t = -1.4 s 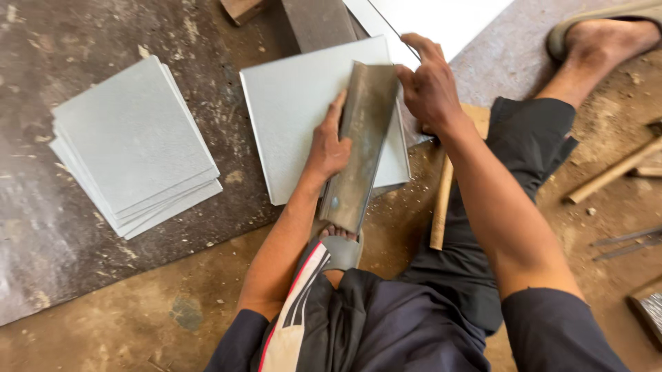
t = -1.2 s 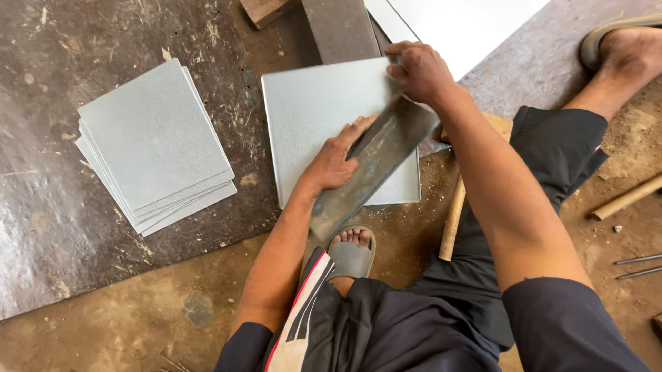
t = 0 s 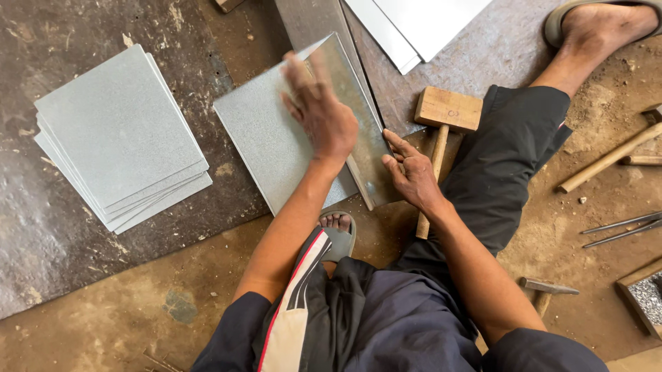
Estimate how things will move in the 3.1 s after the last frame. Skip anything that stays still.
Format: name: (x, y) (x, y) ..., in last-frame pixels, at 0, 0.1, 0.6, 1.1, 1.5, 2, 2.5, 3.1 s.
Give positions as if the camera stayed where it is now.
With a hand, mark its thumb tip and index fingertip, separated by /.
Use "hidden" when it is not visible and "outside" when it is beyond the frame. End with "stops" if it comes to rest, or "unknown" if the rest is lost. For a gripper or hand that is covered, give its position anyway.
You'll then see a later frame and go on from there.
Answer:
square metal sheet with folded edges: (300, 128) (300, 128) (299, 111) stops
steel channel bar: (358, 122) (356, 122) (350, 111) stops
wooden mallet: (443, 136) (443, 136) (453, 107) (392, 63) (403, 39) (411, 89) (392, 75) (393, 77)
left hand: (336, 100)/(318, 56) (351, 101)/(358, 60) (353, 89)/(367, 86) (350, 94)/(365, 86) (349, 95)/(365, 86) (362, 114)/(376, 103) (362, 110)/(376, 102) (326, 97)/(291, 64)
right hand: (390, 159)/(393, 144) (403, 162)/(417, 153) (436, 155)/(430, 174) (397, 112)/(400, 142) (394, 104)/(399, 129) (411, 145)/(410, 169) (396, 126)/(402, 147) (402, 126)/(402, 155)

